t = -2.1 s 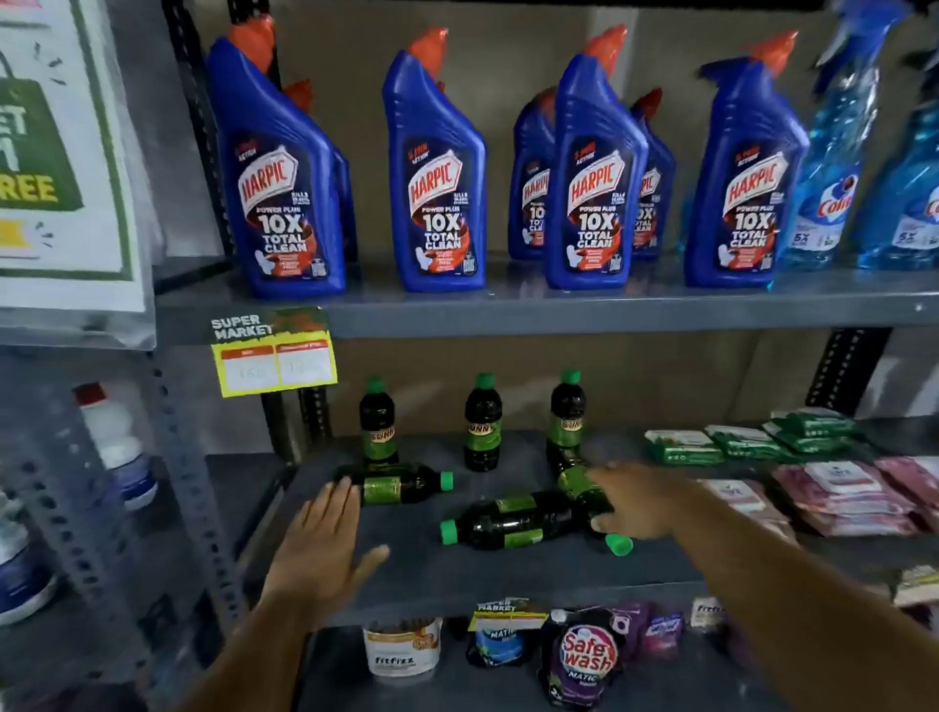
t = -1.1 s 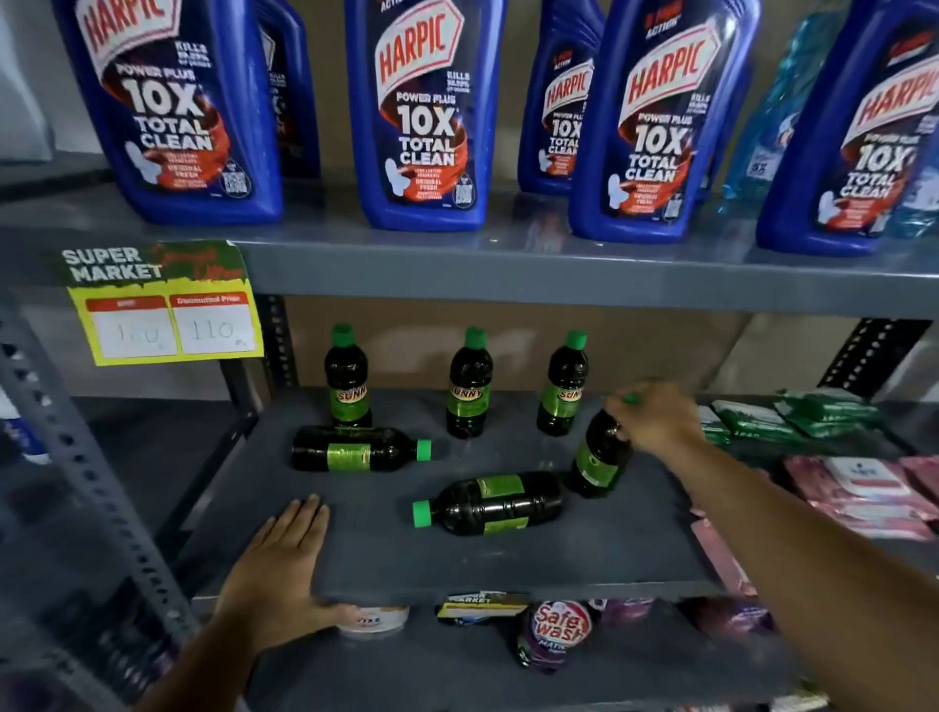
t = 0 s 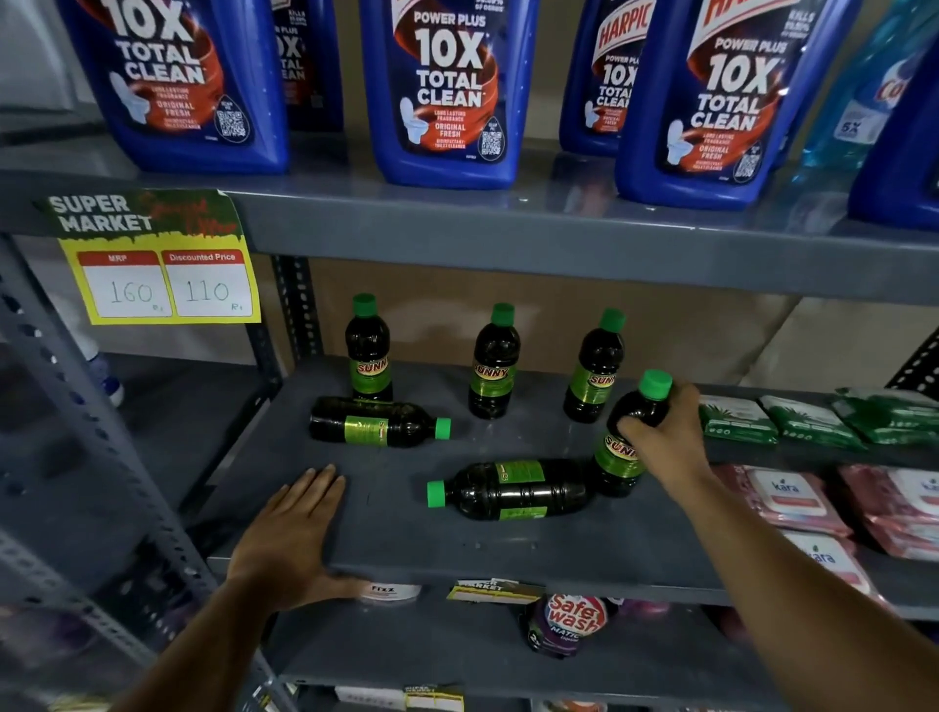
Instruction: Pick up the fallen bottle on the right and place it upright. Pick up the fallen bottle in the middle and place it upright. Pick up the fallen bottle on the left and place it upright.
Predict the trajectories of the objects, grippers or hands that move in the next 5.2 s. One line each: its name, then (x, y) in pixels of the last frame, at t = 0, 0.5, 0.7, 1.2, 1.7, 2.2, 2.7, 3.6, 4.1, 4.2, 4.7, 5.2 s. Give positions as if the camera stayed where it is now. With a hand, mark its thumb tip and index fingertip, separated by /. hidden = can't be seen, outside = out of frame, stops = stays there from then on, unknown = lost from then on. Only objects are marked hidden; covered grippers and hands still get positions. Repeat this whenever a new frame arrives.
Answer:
dark Sunny bottle with green cap: (512, 490) (512, 490) (512, 490) (512, 490) (503, 488) (497, 439) (499, 437) (496, 432) stops
left hand: (372, 579)/(337, 464) (375, 581)/(338, 465) (376, 579)/(339, 464) (375, 581)/(338, 464) (373, 577)/(338, 466) (374, 583)/(341, 465) (373, 582)/(338, 467) (361, 578)/(330, 461) (347, 573)/(307, 453) (346, 576)/(305, 453) (333, 578)/(308, 456) (334, 579)/(307, 453)
right hand: (613, 420)/(653, 384) (599, 448)/(651, 409) (597, 470)/(639, 434) (596, 481)/(632, 450) (511, 512)/(496, 444) (474, 460)/(504, 416) (476, 482)/(529, 417) (476, 484)/(513, 435) (373, 483)/(389, 425) (381, 456)/(394, 400) (419, 458)/(397, 401) (356, 368)/(353, 344)

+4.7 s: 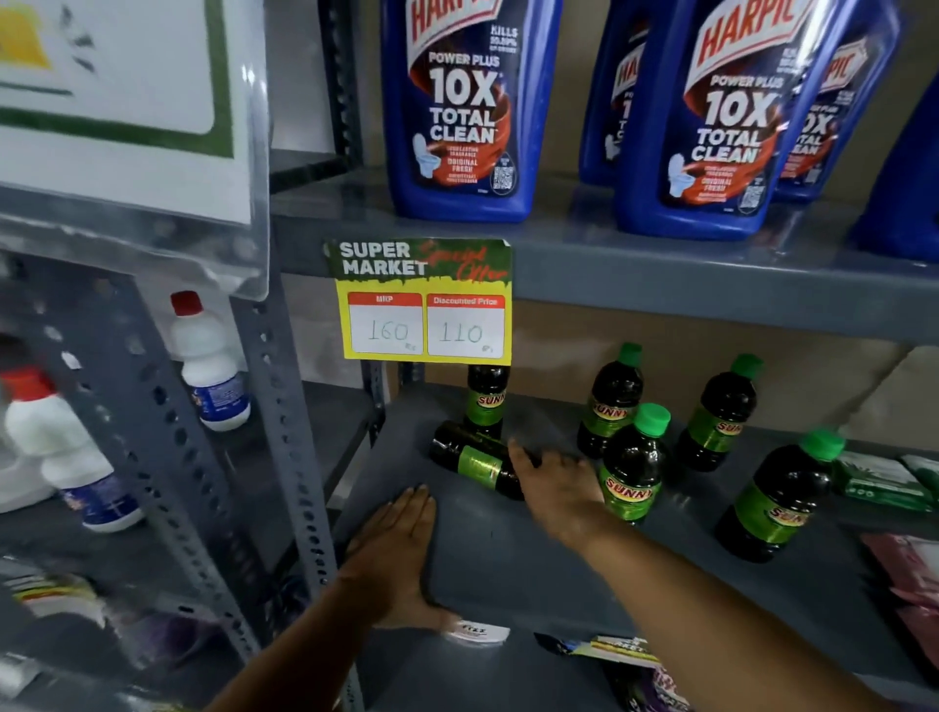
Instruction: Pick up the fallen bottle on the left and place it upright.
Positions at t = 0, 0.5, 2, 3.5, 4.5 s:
dark Sunny bottle with green cap: (632, 470) (632, 470) (632, 470) (638, 516) (633, 526)
dark Sunny bottle with green cap: (487, 462) (496, 456) (491, 470) (474, 516) (474, 516)
right hand: (541, 497)/(517, 436) (498, 403)/(491, 378) (472, 522)/(496, 475) (598, 567)/(630, 532) (728, 525)/(777, 509)

